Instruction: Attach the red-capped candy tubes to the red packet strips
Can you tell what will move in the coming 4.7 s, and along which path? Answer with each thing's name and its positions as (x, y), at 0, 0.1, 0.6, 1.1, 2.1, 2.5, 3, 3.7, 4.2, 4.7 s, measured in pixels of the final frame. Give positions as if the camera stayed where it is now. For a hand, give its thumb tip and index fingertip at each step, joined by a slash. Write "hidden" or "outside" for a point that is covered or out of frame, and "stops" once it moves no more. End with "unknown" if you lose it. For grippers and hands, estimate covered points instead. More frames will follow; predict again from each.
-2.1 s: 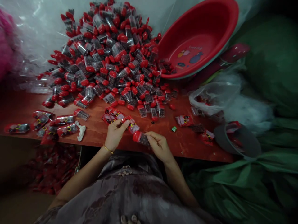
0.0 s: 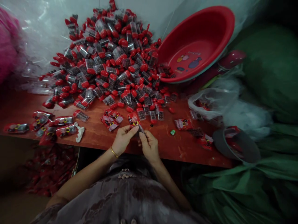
red-capped candy tube: (138, 128) (138, 128) (132, 127) hidden hidden hidden hidden hidden hidden hidden
red printed packet: (134, 120) (134, 120) (129, 122) (56, 120) stops
red-capped candy tube: (141, 114) (141, 114) (141, 114) (139, 115) (137, 118) (135, 119) (135, 119) (140, 136) (138, 133) (134, 128)
red printed packet: hidden hidden hidden hidden (117, 117) (120, 118) (119, 120) (127, 123) stops
left hand: (138, 126)/(139, 128) (139, 128)/(140, 129) (134, 128)/(133, 131) (77, 119)/(83, 117) unknown
right hand: (140, 134)/(138, 137) (140, 133)/(137, 136) (132, 129)/(136, 139) (134, 124)/(135, 117) (121, 119)/(119, 114) (123, 118)/(123, 125) (126, 121)/(126, 127) (139, 140)/(139, 138) (134, 136)/(135, 136) (133, 133)/(132, 135)

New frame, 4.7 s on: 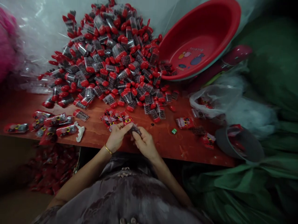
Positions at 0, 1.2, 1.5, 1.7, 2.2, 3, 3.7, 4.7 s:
red printed packet: (128, 122) (64, 125) stops
red-capped candy tube: (147, 108) (142, 117) (141, 121) (141, 121) (141, 121) (141, 121) (143, 128) (143, 127)
red printed packet: hidden hidden hidden (116, 117) (123, 118) (122, 121) (128, 122) (125, 124)
left hand: (133, 124)/(132, 125) (96, 120)/(98, 117) (115, 124)/(113, 116) (114, 124)/(112, 117) (119, 116)/(121, 118) (124, 121)/(122, 122) (131, 123)/(127, 124) (124, 120)/(123, 123)
right hand: (133, 133)/(132, 135) (144, 122)/(139, 118) (120, 119)/(118, 113) (121, 118)/(118, 115) (124, 121)/(125, 115) (131, 120)/(129, 123) (137, 126)/(139, 125) (142, 129)/(144, 127)

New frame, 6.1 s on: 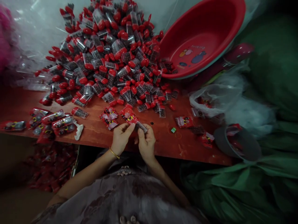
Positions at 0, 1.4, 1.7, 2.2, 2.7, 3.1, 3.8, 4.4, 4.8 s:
red-capped candy tube: (143, 107) (137, 112) (135, 115) stops
red printed packet: hidden hidden hidden (114, 117) (120, 118) (121, 118) (123, 118) (130, 123) (129, 122)
left hand: (134, 123)/(134, 126) (66, 116)/(78, 114) (112, 129)/(106, 119) (116, 125)/(110, 116) (118, 118)/(119, 122) (122, 120)/(123, 122) (123, 117)/(121, 118) (129, 121)/(128, 122) (127, 120)/(126, 122)
right hand: (139, 130)/(140, 128) (133, 116)/(138, 108) (115, 116)/(114, 110) (119, 117)/(116, 115) (123, 121)/(121, 117) (125, 121)/(124, 129) (137, 121)/(139, 116) (137, 121)/(135, 129) (134, 127)/(135, 120)

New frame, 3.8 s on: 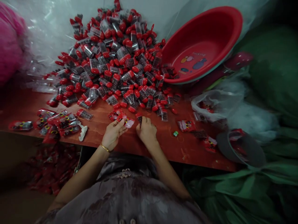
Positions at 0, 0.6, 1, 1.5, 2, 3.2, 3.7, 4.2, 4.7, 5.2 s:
red-capped candy tube: (140, 119) (139, 118) (139, 118) (139, 118) (142, 121) (142, 132) (143, 134) (141, 134) (139, 131) (140, 138)
red printed packet: (127, 121) (133, 125) (133, 124) (133, 125) (127, 120) (130, 123) (132, 124) (134, 128) (135, 125) (138, 130)
left hand: (127, 119)/(125, 120) (133, 124)/(132, 124) (131, 122)/(130, 124) (132, 124)/(131, 127) (125, 119)/(122, 122) (130, 121)/(129, 123) (130, 121)/(129, 123) (135, 125)/(133, 125) (139, 127)/(138, 130) (147, 138)/(144, 136)
right hand: (140, 124)/(141, 119) (141, 123)/(139, 132) (137, 130)/(138, 122) (142, 126)/(138, 123) (140, 123)/(144, 120) (138, 137)/(142, 126) (150, 132)/(146, 144) (149, 128)/(140, 140) (146, 128)/(137, 139) (144, 128)/(142, 125)

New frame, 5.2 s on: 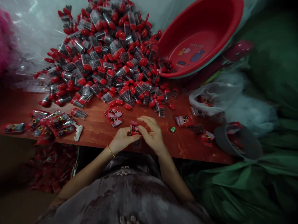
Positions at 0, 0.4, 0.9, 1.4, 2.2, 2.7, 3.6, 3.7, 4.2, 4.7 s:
red-capped candy tube: (136, 136) (135, 134) (137, 129) (107, 118) hidden hidden hidden hidden hidden hidden
red printed packet: (135, 128) (131, 123) (133, 122) (104, 115) (77, 114) stops
red-capped candy tube: hidden hidden hidden hidden (148, 109) (147, 111) (147, 111) (147, 111) (153, 116) (153, 132)
red printed packet: hidden hidden hidden hidden hidden (119, 116) (131, 116) (132, 118) (134, 119) (136, 121)
left hand: (143, 136)/(141, 134) (138, 131)/(137, 130) (139, 128)/(142, 132) (107, 117)/(110, 120) (118, 115)/(119, 113) (118, 117)/(118, 114) unknown
right hand: (140, 126)/(138, 122) (147, 125)/(143, 127) (139, 132)/(137, 141) (140, 118)/(140, 121) (145, 118)/(147, 113) (124, 118)/(124, 112) (134, 115)/(131, 120) (136, 117)/(133, 122) (148, 118)/(153, 113) (155, 133)/(150, 130)

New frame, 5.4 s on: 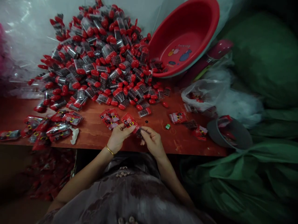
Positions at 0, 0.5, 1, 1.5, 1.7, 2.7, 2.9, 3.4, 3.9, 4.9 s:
red-capped candy tube: (139, 131) (138, 128) (133, 127) (85, 120) hidden hidden hidden hidden hidden hidden
red printed packet: (130, 123) (130, 119) (127, 121) (80, 120) (72, 124) stops
red-capped candy tube: (145, 112) (145, 112) (145, 112) (141, 114) (138, 119) (134, 120) (133, 120) (133, 120) (135, 120) (141, 135)
red printed packet: hidden hidden hidden hidden hidden (116, 115) (116, 113) (120, 122) (122, 122) (123, 121)
left hand: (136, 127)/(133, 126) (137, 124)/(134, 126) (134, 125)/(133, 131) (88, 119)/(96, 121) (96, 117)/(98, 115) (120, 119)/(118, 116) (117, 114)/(118, 116) (121, 123)/(121, 123) (122, 119)/(120, 122) (122, 119)/(121, 123)
right hand: (141, 131)/(137, 130) (137, 130)/(136, 129) (133, 128)/(138, 131) (137, 117)/(140, 111) (137, 120)/(140, 114) (122, 121)/(118, 120) (122, 121)/(124, 113) (124, 124)/(125, 131) (135, 123)/(133, 119) (143, 136)/(142, 134)

